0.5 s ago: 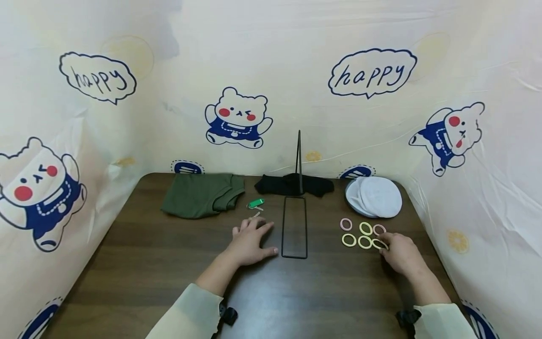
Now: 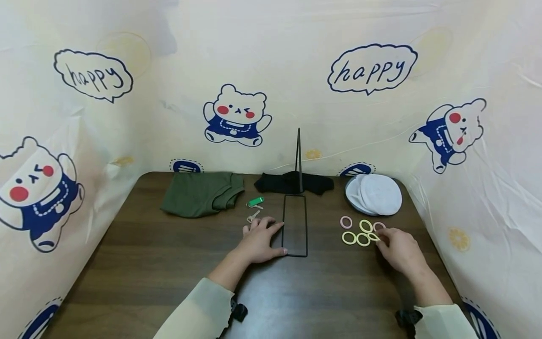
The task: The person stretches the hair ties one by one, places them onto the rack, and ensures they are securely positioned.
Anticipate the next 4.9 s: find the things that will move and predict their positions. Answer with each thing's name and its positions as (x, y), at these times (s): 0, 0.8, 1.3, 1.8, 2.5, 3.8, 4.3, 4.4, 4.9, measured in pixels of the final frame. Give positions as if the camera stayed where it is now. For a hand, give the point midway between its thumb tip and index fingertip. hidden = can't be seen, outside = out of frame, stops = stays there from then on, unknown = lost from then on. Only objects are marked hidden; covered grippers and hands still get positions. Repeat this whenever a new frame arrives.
yellow hair tie: (373, 237) (341, 218) (315, 205) (302, 194) (300, 166) (296, 138) stops
right hand: (369, 239) (336, 222) (311, 209) (298, 197) (293, 169) (303, 153) (319, 187) (322, 194) (334, 214)

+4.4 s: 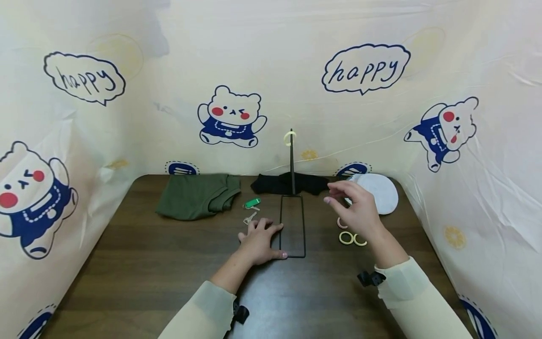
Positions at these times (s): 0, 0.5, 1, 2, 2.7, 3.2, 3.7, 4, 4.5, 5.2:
pink hair tie: (342, 222) (342, 222) (342, 222) (340, 217) (326, 205) (313, 200) (304, 197) (296, 195) (294, 181) (292, 150)
right hand: (319, 194) (331, 215) (336, 219) (334, 215) (322, 207) (310, 203) (302, 199) (294, 197) (291, 184) (286, 154)

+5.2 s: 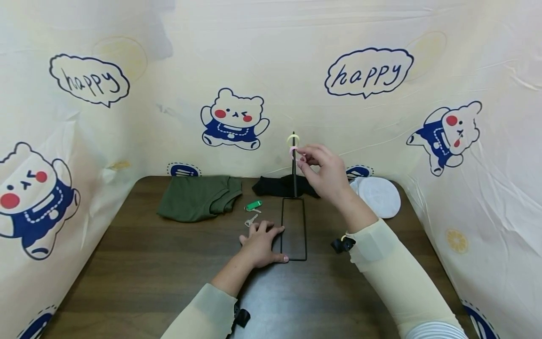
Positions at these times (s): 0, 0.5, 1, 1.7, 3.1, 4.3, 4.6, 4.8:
yellow hair tie: (347, 241) (347, 241) (347, 241) (347, 241) (347, 241) (332, 225) (323, 219) (315, 215)
right hand: (288, 157) (291, 149) (306, 168) (323, 196) (341, 240) (326, 227) (318, 221) (312, 217)

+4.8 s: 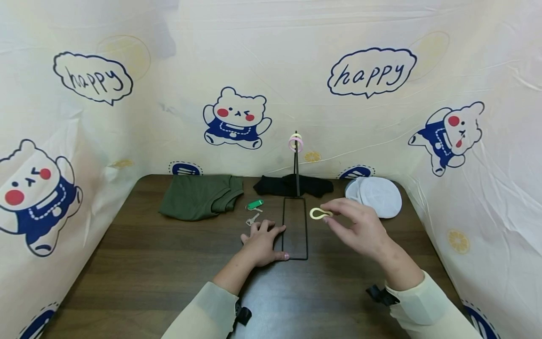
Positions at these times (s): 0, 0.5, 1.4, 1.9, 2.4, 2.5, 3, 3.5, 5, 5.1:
yellow hair tie: (318, 214) (306, 206) (298, 177) (298, 154) (302, 143) (299, 145) stops
right hand: (314, 216) (303, 207) (293, 180) (291, 156) (296, 146) (297, 146) (310, 169) (332, 199) (359, 243) (359, 243)

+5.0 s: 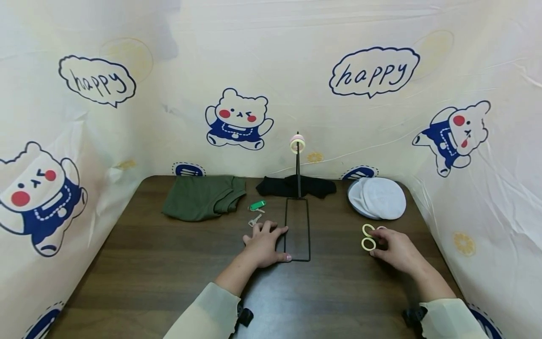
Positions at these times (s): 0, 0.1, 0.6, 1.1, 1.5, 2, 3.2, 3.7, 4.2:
yellow hair tie: (368, 244) (368, 244) (365, 242) (354, 232) (342, 224) (329, 212) (303, 195) (301, 178) (303, 158)
right hand: (362, 244) (362, 245) (361, 242) (349, 233) (338, 225) (325, 215) (300, 195) (296, 180) (296, 161)

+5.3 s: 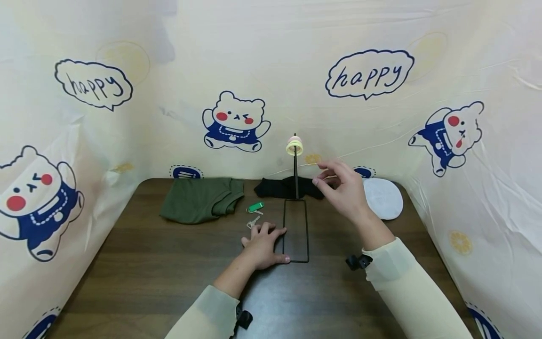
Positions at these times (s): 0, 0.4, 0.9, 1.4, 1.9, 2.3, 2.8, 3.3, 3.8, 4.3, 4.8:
yellow hair tie: (365, 231) (365, 231) (365, 231) (365, 231) (366, 230) (366, 230) (364, 228) (354, 220) (338, 214) (319, 210) (306, 202)
right hand: (307, 174) (324, 190) (340, 207) (351, 221) (356, 231) (359, 232) (358, 230) (349, 223) (334, 218) (315, 214) (303, 206)

